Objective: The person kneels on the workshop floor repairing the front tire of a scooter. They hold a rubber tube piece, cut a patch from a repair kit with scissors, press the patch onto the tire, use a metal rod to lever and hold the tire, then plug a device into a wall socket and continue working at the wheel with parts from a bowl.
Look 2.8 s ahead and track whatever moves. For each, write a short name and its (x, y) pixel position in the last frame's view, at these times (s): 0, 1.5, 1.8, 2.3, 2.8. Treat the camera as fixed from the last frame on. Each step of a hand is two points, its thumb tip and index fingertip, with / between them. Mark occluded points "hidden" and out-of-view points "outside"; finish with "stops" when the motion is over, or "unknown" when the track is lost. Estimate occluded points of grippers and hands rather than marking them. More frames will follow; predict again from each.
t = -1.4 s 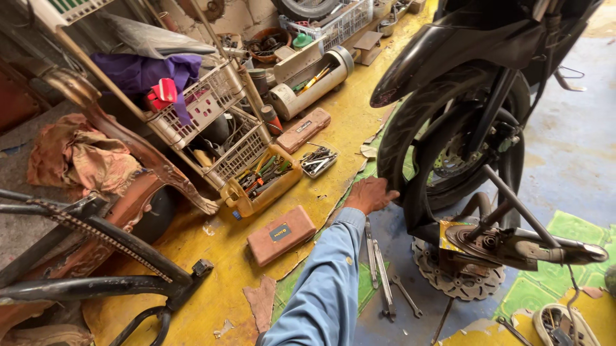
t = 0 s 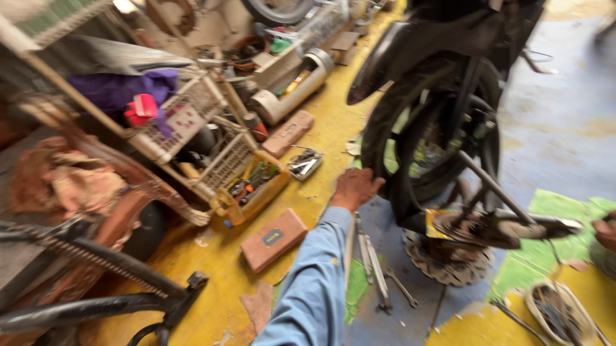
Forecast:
right hand: (569, 214)/(578, 216) (599, 226)/(610, 222) stops

